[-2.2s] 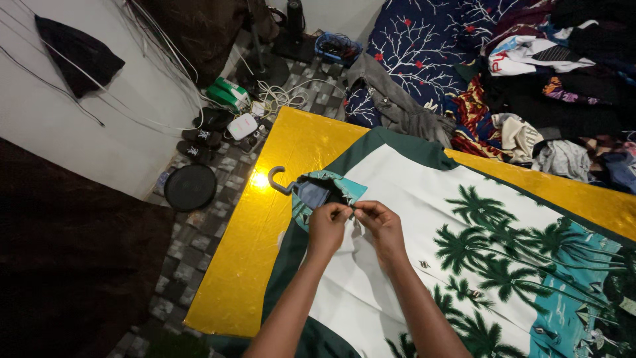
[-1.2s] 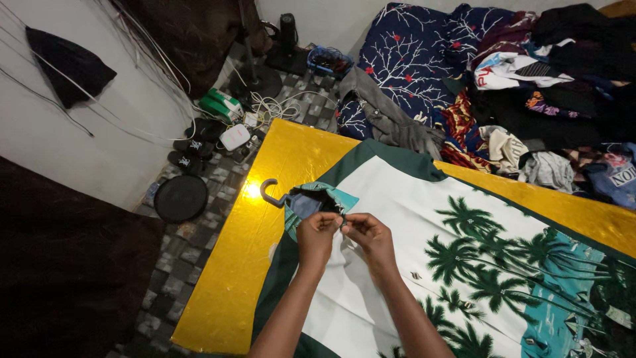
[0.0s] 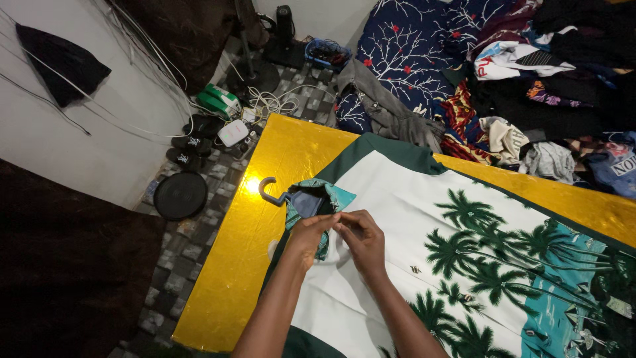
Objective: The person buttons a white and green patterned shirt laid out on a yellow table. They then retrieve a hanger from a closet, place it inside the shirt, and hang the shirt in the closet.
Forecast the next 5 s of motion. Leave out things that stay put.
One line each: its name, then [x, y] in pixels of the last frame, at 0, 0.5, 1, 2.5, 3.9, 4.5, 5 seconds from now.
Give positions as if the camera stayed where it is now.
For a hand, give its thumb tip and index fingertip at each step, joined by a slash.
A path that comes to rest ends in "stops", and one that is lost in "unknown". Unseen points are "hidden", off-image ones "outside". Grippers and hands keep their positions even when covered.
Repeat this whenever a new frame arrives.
white and green palm-print shirt: [435, 259] [434, 259] [430, 259] [433, 261] [444, 247] outside outside
blue plastic hanger: [282, 200] [282, 199] [279, 202] [283, 202] [313, 152] [495, 304] hidden
left hand: [337, 217]/[339, 220] [332, 216]/[338, 221] [337, 225]/[336, 225] [337, 223]/[334, 218] [311, 134]/[316, 141] [531, 316]/[518, 289] unknown
right hand: [337, 225]/[337, 216] [337, 228]/[337, 217] [342, 219]/[342, 212] [342, 226]/[343, 221] [401, 234]/[399, 231] [626, 350]/outside outside

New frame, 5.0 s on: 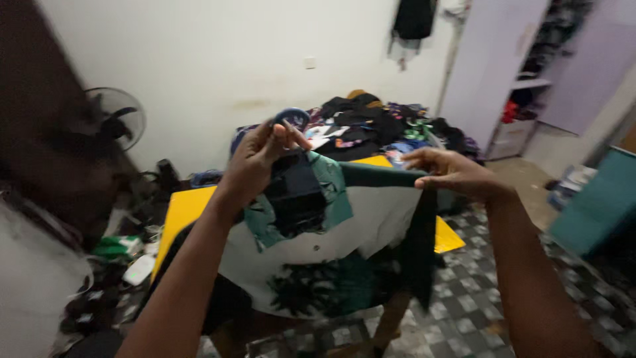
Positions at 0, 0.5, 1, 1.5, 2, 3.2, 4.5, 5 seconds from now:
white and green palm-print shirt: [323, 254] [408, 269] [631, 267] outside outside outside [593, 48] [598, 39]
blue plastic hanger: [292, 149] [397, 143] outside outside outside outside [603, 23] [597, 21]
left hand: [283, 126]/[298, 142] [404, 114]/[402, 134] outside outside outside/[615, 160] [628, 69]/[616, 70] [584, 39]/[580, 43] [587, 32]/[582, 35]
right hand: [415, 185]/[403, 166] [568, 208]/[576, 199] outside outside outside outside [607, 13]/[604, 15] [597, 14]/[596, 16]

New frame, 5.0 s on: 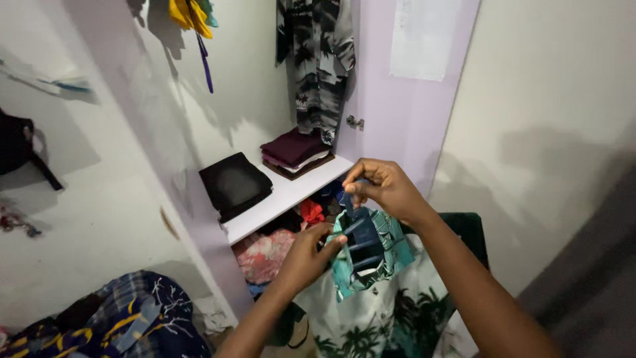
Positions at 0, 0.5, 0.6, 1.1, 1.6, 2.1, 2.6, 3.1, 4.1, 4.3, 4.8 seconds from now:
white and green palm-print shirt: [383, 303] [317, 141] [304, 123] [273, 81] [257, 84] [258, 48] [277, 55] [278, 68] [269, 62] [265, 51] [268, 31]
blue plastic hanger: [356, 215] [320, 131] [311, 121] [281, 91] [252, 86] [254, 57] [264, 65] [269, 63] [259, 35] [256, 16] outside
left hand: [345, 242]/[338, 233] [308, 162]/[302, 161] [301, 148]/[296, 145] [276, 119]/[271, 123] [239, 100]/[234, 105] [244, 74]/[237, 79] [264, 81]/[253, 85] [268, 65]/[264, 66] [251, 19]/[260, 23] [244, 1]/[247, 3] outside
right hand: [347, 187]/[348, 186] [316, 111]/[316, 112] [308, 103]/[309, 104] [275, 74]/[276, 76] [295, 87]/[297, 90] [290, 46]/[289, 47] [260, 51]/[255, 48] [269, 54]/[264, 54] [302, 72]/[309, 83] [300, 48]/[303, 59] outside

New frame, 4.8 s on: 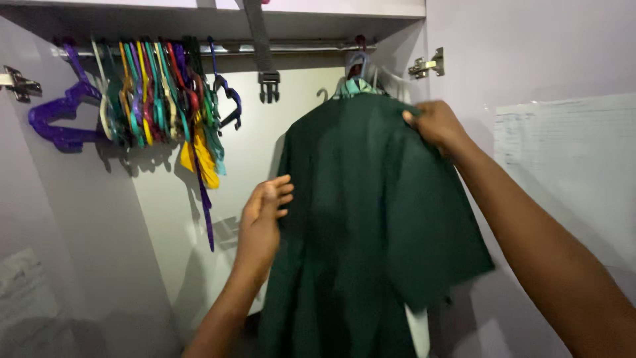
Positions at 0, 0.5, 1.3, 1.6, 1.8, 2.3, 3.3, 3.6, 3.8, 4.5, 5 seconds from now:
white and green palm-print shirt: [363, 224] [359, 174] [367, 201] [367, 201] [367, 201] hidden hidden hidden hidden hidden hidden
blue plastic hanger: [355, 75] [341, 53] hidden hidden hidden hidden hidden hidden hidden hidden hidden
left hand: [270, 184]/[288, 179] [216, 194]/[253, 197] [264, 266]/[295, 272] outside outside unknown
right hand: [403, 115]/[405, 116] [365, 76]/[376, 74] [355, 242]/[345, 213] outside outside outside unknown

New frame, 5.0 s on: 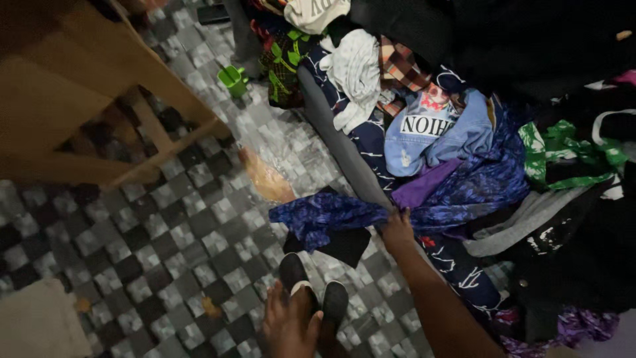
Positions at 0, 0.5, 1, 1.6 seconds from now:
blue patterned garment: [442, 204] [508, 160] hidden hidden
small black cloth: [336, 242] [336, 242] [336, 242] [322, 224]
left hand: [320, 311]/[299, 282] [307, 300]/[292, 279] [298, 288]/[286, 279] [271, 271]/[266, 264]
right hand: [385, 232]/[387, 224] [510, 204]/[509, 183] [367, 239]/[367, 227] [345, 236]/[349, 233]

